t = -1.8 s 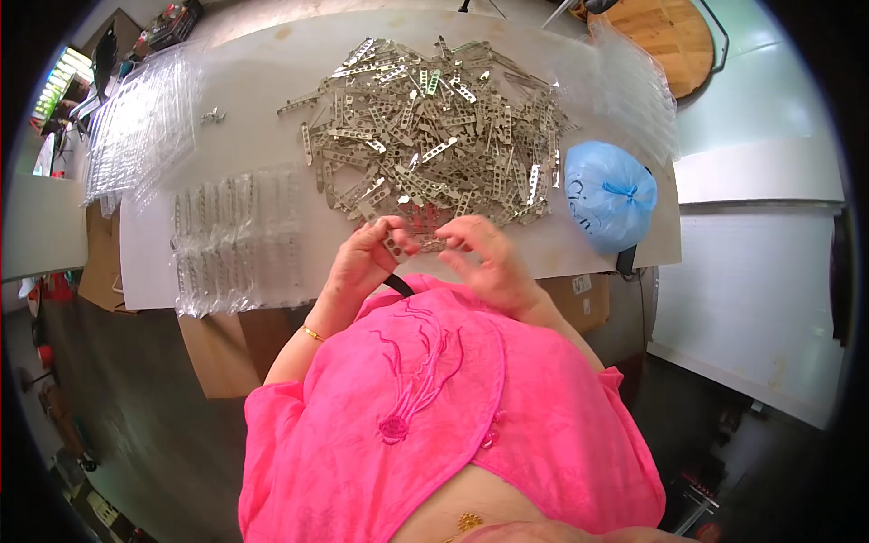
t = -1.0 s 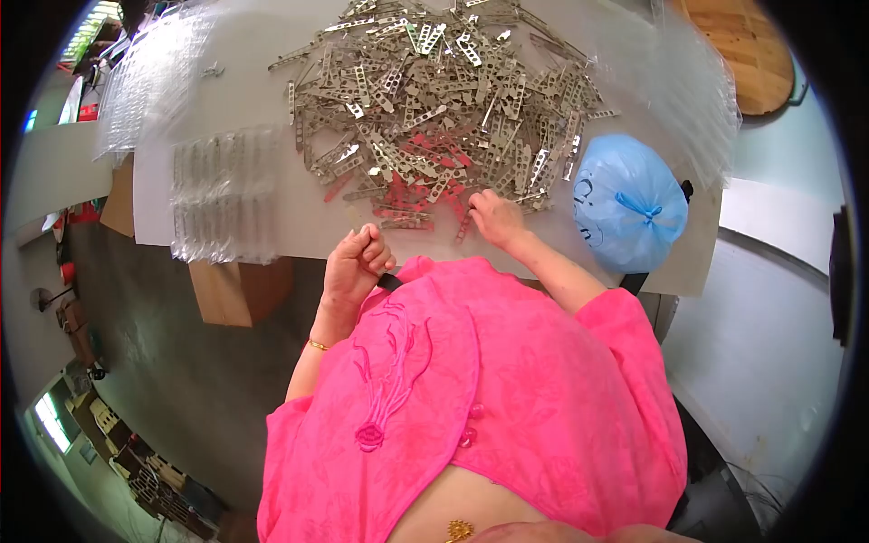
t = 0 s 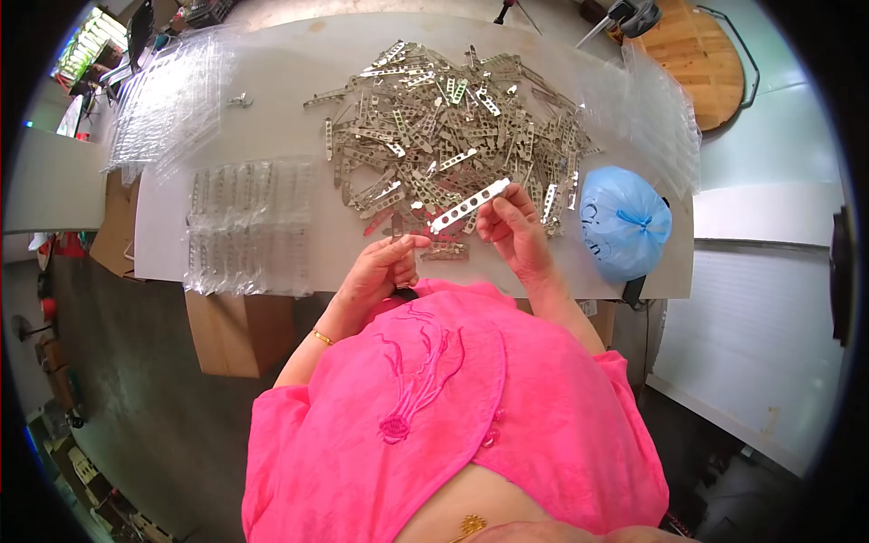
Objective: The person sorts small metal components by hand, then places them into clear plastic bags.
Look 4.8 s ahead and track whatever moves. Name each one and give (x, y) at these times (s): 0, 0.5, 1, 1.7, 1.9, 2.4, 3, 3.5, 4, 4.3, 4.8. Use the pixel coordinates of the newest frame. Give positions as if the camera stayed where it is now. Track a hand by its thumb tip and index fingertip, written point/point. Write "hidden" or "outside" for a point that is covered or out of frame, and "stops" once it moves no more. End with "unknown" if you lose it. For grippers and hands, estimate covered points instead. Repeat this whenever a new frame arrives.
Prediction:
perforated metal strip: (398, 244) (375, 244) (416, 243) (497, 240) (496, 242) (452, 245) (382, 245) (389, 234) (446, 242) (492, 245) (507, 247)
perforated metal strip: (470, 205) (433, 237) (454, 234) (525, 224) (532, 224) (480, 230) (410, 242) (439, 243) (467, 241) (503, 241) (515, 246)
left hand: (408, 235)/(425, 244) (389, 241)/(403, 252) (436, 255)/(439, 261) (508, 239)/(513, 245) (494, 234)/(510, 237) (467, 236)/(478, 244) (401, 248)/(401, 247) (388, 222)/(394, 232) (441, 224)/(444, 228) (484, 229)/(486, 230) (503, 234)/(506, 237)
right hand: (503, 203)/(503, 197) (465, 234)/(462, 226) (477, 235)/(470, 228) (524, 229)/(529, 231) (532, 220)/(536, 222) (494, 229)/(480, 226) (418, 248)/(404, 231) (451, 236)/(447, 239) (470, 244)/(472, 242) (510, 243)/(511, 245) (522, 247)/(523, 250)

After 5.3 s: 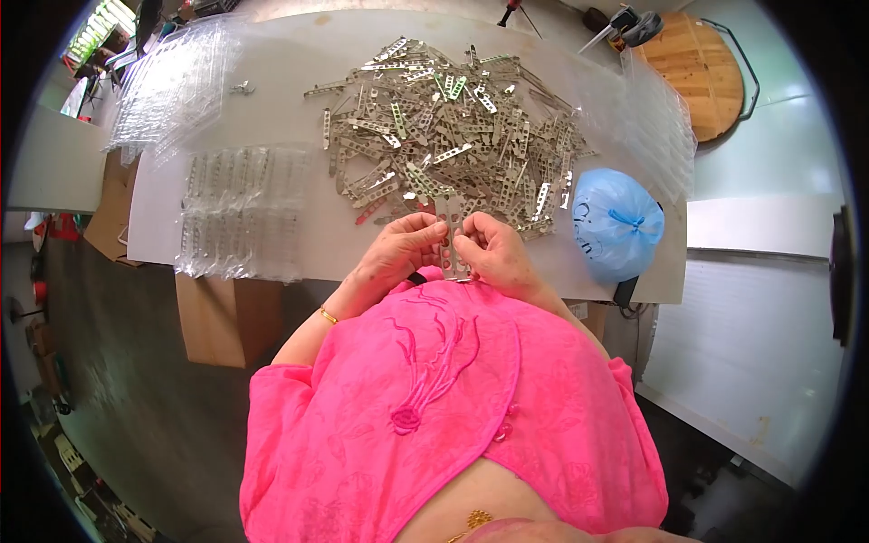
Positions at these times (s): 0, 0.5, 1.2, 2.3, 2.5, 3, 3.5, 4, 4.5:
perforated metal strip: (445, 239) (396, 246) (464, 243) (504, 260) (478, 243) (423, 222) (451, 226) (509, 233) (499, 229)
perforated metal strip: (459, 239) (410, 246) (476, 244) (520, 255) (492, 241) (435, 222) (464, 227) (523, 232) (513, 228)
left hand: (440, 222)/(443, 226) (395, 234)/(400, 236) (468, 233)/(472, 236) (498, 244)/(503, 247) (472, 228)/(477, 232) (421, 206)/(427, 212) (448, 209)/(453, 214) (506, 218)/(508, 221) (497, 215)/(502, 219)
right hand: (461, 240)/(465, 245) (416, 246)/(419, 248) (467, 252)/(469, 252) (523, 258)/(526, 261) (494, 246)/(496, 249) (436, 227)/(439, 230) (464, 230)/(467, 234) (525, 237)/(528, 243) (514, 234)/(517, 238)

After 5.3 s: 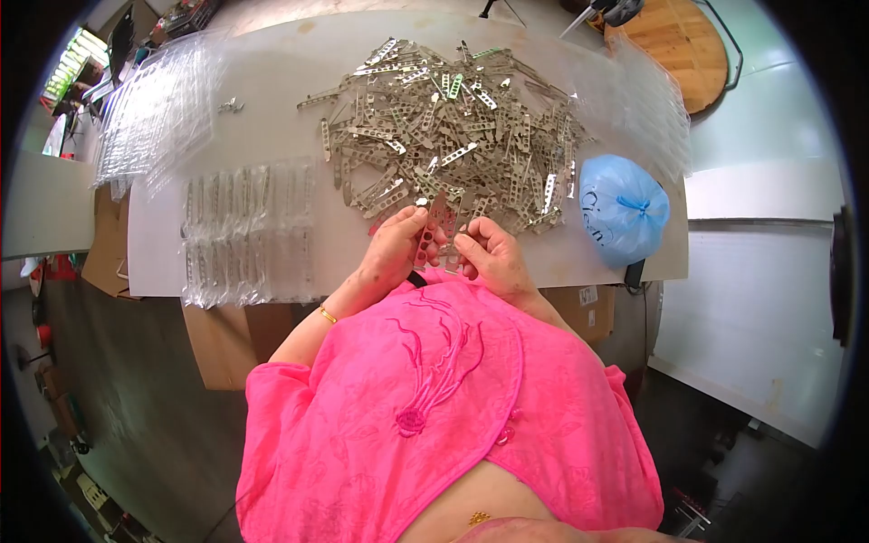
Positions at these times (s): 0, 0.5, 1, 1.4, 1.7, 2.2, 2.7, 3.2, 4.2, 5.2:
perforated metal strip: (428, 235) (449, 228) (519, 214) (553, 206) (547, 204) (474, 226) (432, 209) (461, 212) (539, 200) (434, 241)
perforated metal strip: (452, 244) (476, 236) (503, 239) (533, 238) (523, 211) (461, 236) (429, 215) (459, 217) (538, 201) (434, 241)
left hand: (427, 211)/(432, 223) (443, 208)/(457, 221) (504, 215)/(516, 223) (538, 213)/(547, 220) (523, 196)/(518, 203) (468, 213)/(466, 219) (435, 228)/(431, 236) (454, 231)/(455, 240) (539, 214)/(541, 223) (443, 251)/(445, 259)
right hand: (461, 239)/(465, 245) (477, 237)/(478, 242) (529, 219)/(520, 216) (558, 213)/(553, 210) (554, 209)/(548, 211) (476, 228)/(466, 220) (449, 215)/(450, 201) (482, 193)/(476, 177) (548, 187)/(537, 172) (465, 225)/(456, 192)

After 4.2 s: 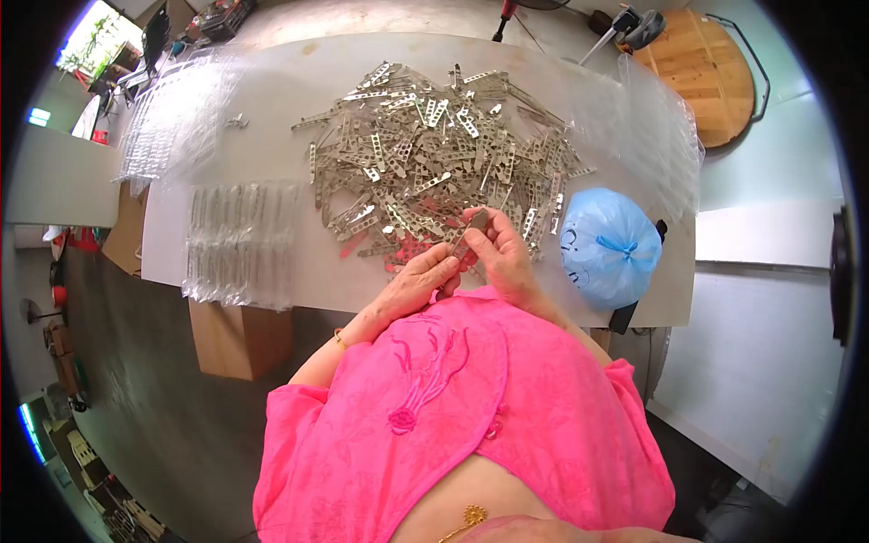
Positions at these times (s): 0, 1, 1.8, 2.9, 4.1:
perforated metal strip: (464, 243) (357, 276) (406, 274) (482, 270) (447, 265)
perforated metal strip: (463, 244) (357, 276) (406, 274) (482, 270) (447, 265)
left hand: (459, 258)/(467, 267) (361, 286)/(368, 293) (410, 287)/(410, 296) (486, 279)/(487, 287) (452, 277)/(452, 285)
right hand: (474, 230)/(468, 213) (337, 274)/(324, 245) outside (610, 253)/(617, 241) (613, 269)/(617, 270)

